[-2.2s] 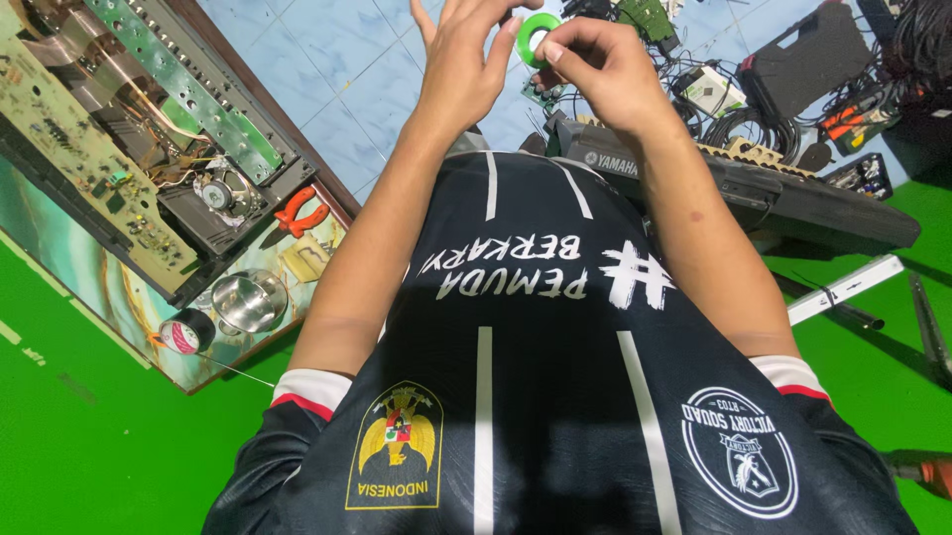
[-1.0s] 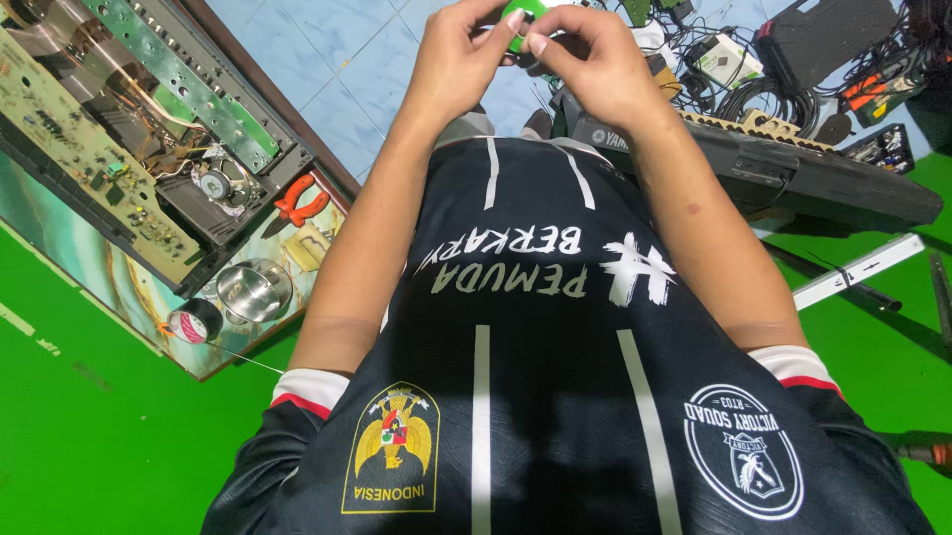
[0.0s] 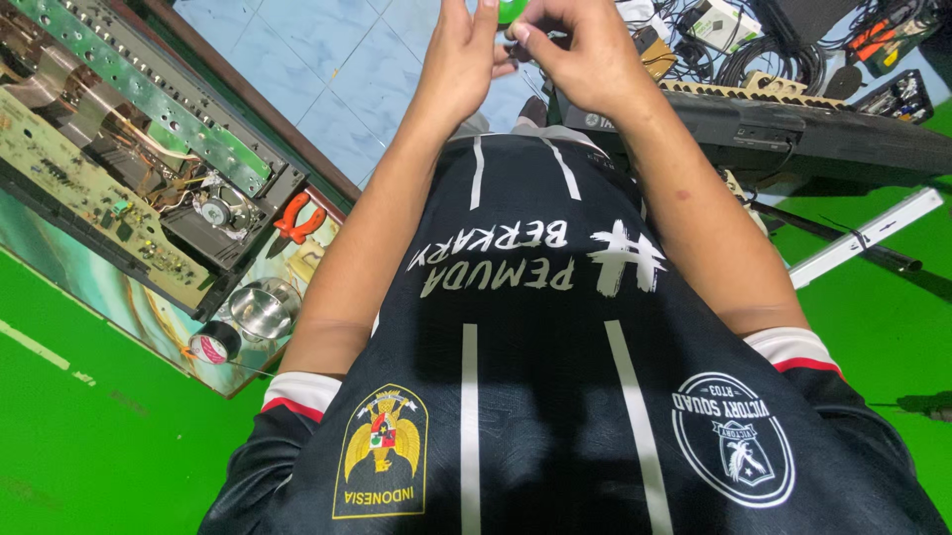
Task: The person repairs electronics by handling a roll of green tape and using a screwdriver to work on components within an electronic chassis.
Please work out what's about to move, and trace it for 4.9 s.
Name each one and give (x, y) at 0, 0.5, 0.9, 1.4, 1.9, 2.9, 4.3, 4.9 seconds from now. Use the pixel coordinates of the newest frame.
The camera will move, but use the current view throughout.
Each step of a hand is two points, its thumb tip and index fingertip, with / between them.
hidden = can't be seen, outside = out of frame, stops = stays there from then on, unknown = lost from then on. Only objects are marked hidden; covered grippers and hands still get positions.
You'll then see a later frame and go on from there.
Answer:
green tape roll: (509, 9) outside (521, 2) (520, 44) (516, 35) (487, 1) outside outside
left hand: outside outside (514, 12)/(510, 0) (484, 55)/(479, 42) (498, 11)/outside (481, 0)/outside outside outside
right hand: (520, 32)/(522, 33) (523, 30)/(525, 19) (524, 31)/(523, 23) (528, 55)/(520, 54) (525, 46)/(516, 43) (501, 6)/(494, 2) outside outside

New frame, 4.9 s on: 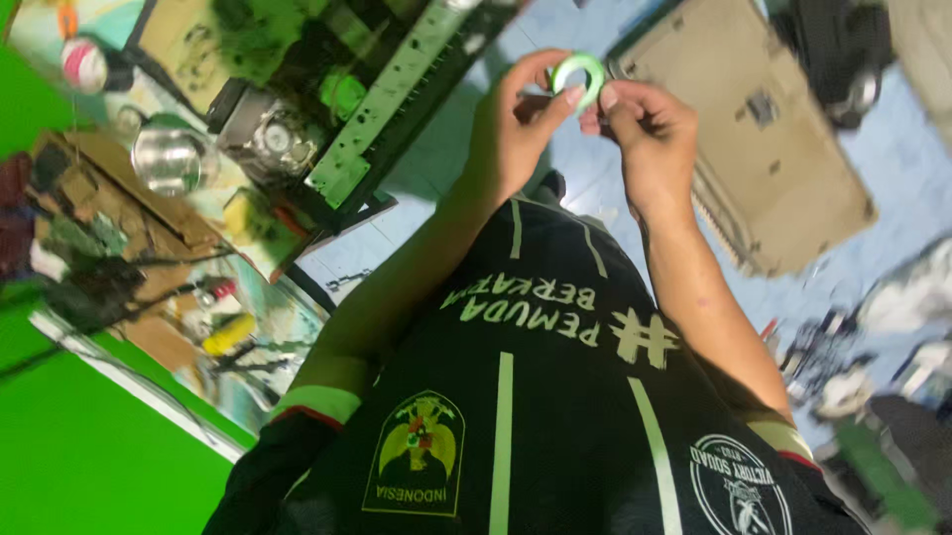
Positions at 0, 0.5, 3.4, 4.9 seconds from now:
green tape roll: (577, 79) (425, 56) hidden hidden
left hand: (574, 96)/(567, 61) (424, 71)/(395, 44) outside (373, 12)/(366, 4)
right hand: (606, 98)/(594, 94) (451, 52)/(442, 49) outside outside

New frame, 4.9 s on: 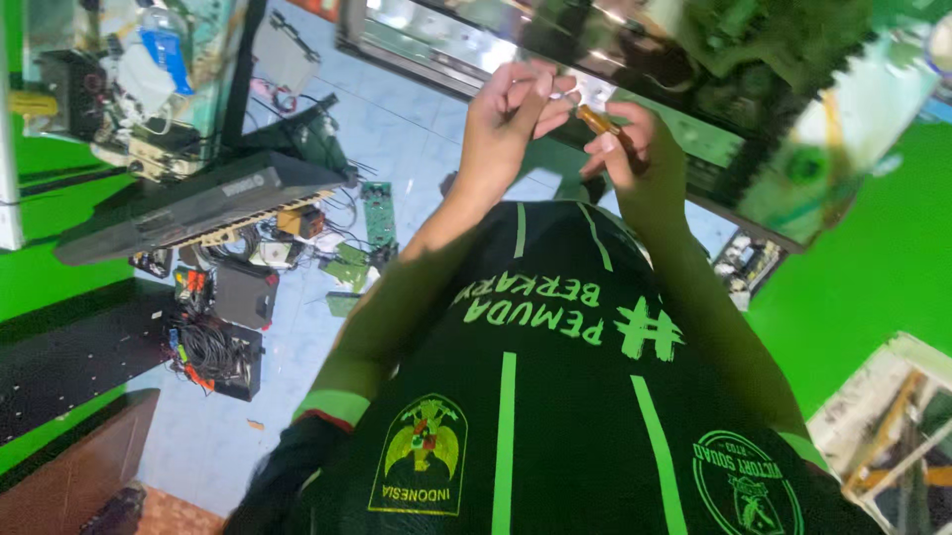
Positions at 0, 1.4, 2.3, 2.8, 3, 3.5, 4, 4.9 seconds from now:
small amber hand tool: (598, 123) (654, 221) hidden hidden hidden hidden hidden hidden
left hand: (545, 84)/(551, 70) (663, 207)/(669, 200) (774, 212)/(786, 206) (678, 133)/(668, 131) (514, 85)/(514, 78) (190, 42)/(189, 30) outside outside
right hand: (608, 143)/(612, 115) (642, 239)/(639, 235) (748, 203)/(749, 196) (727, 157)/(724, 146) (619, 104)/(613, 83) (368, 18)/outside outside outside

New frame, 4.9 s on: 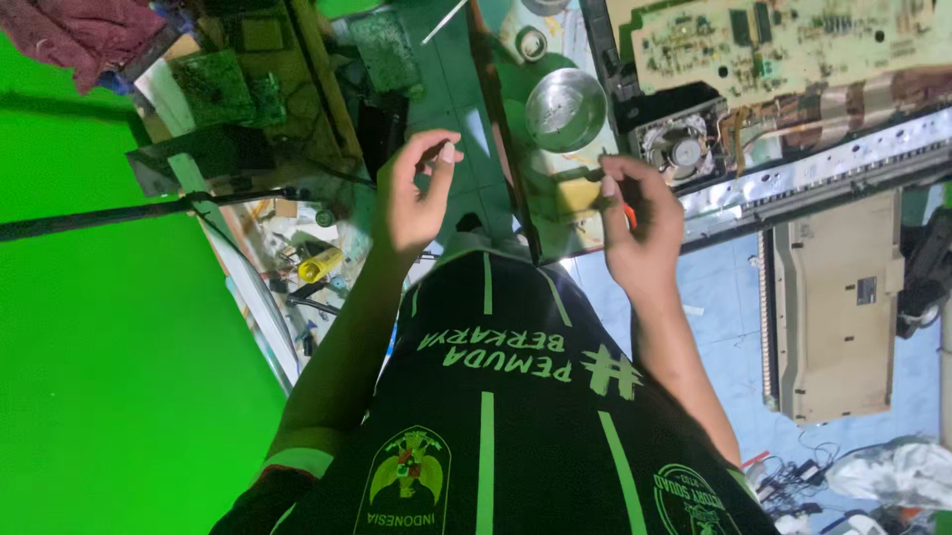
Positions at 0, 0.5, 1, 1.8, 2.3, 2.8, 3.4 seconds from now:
orange and black screwdriver: outside outside outside (632, 129) (663, 393) (694, 413) (808, 326)
left hand: (450, 150)/(454, 136) (473, 61)/(472, 43) outside (582, 101)/(590, 96) (631, 332)/(651, 339) (668, 346)/(685, 347) (693, 215)/(704, 189)
right hand: (609, 184)/(609, 165) (565, 73)/(575, 53) outside (633, 115)/(640, 118) (648, 364)/(651, 353) (672, 363)/(675, 359) (764, 276)/(766, 274)

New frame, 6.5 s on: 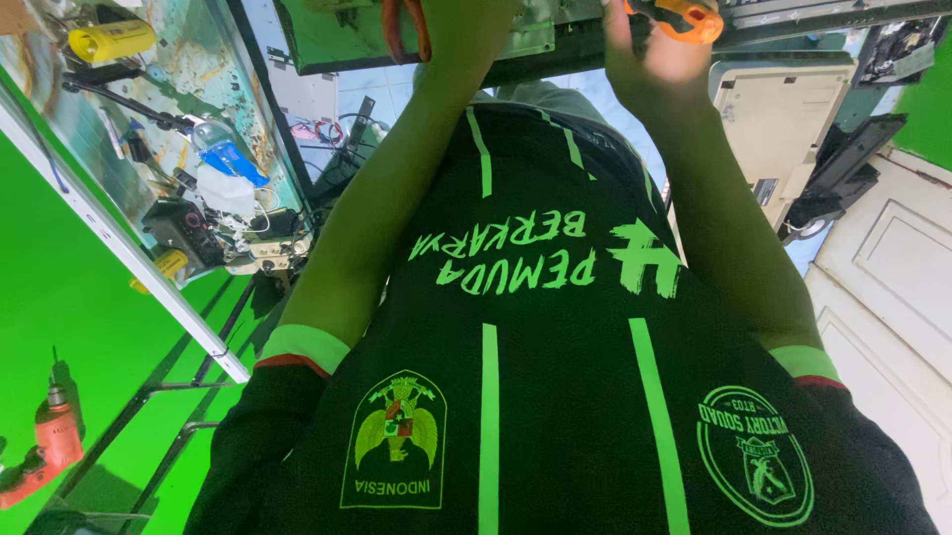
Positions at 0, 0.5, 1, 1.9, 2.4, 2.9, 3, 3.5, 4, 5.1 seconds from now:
orange and black screwdriver: (672, 15) (670, 17) outside outside outside outside outside outside hidden outside
right hand: (614, 10)/(620, 7) (622, 15)/(621, 8) outside outside outside outside outside outside outside outside

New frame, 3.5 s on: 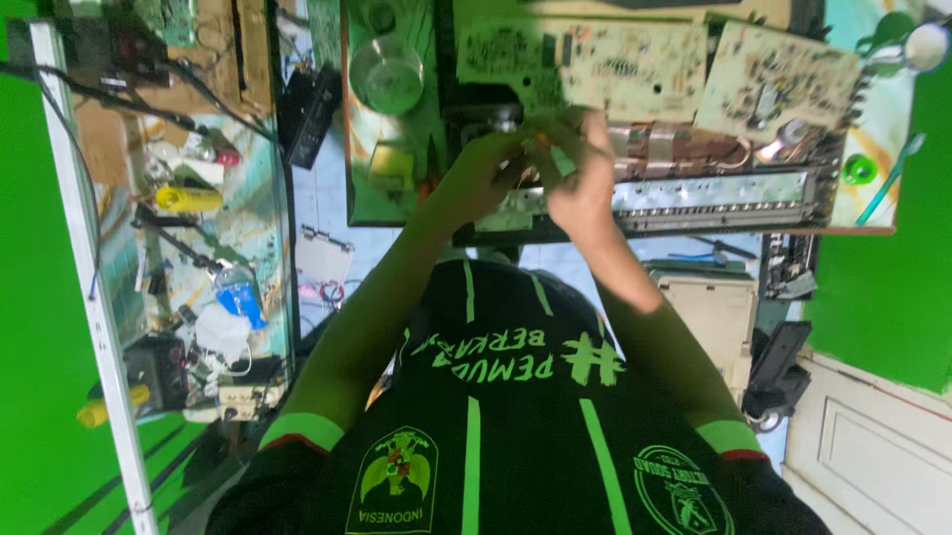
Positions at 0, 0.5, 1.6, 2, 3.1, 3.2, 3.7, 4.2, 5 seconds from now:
orange and black screwdriver: (541, 141) hidden (519, 140) (517, 135) (530, 139) (527, 140) (524, 154) (522, 165) (519, 185)
left hand: (528, 165)/(536, 145) (522, 158)/(525, 134) (517, 162)/(524, 137) (524, 155)/(532, 122) (521, 166)/(523, 143) (522, 165)/(523, 141) (529, 162)/(526, 144) (527, 185)/(521, 163) (513, 200)/(524, 173)
right hand: (537, 150)/(539, 120) (520, 150)/(523, 125) (520, 155)/(520, 125) (521, 141)/(516, 120) (539, 156)/(535, 129) (538, 158)/(533, 132) (533, 161)/(531, 152) unknown

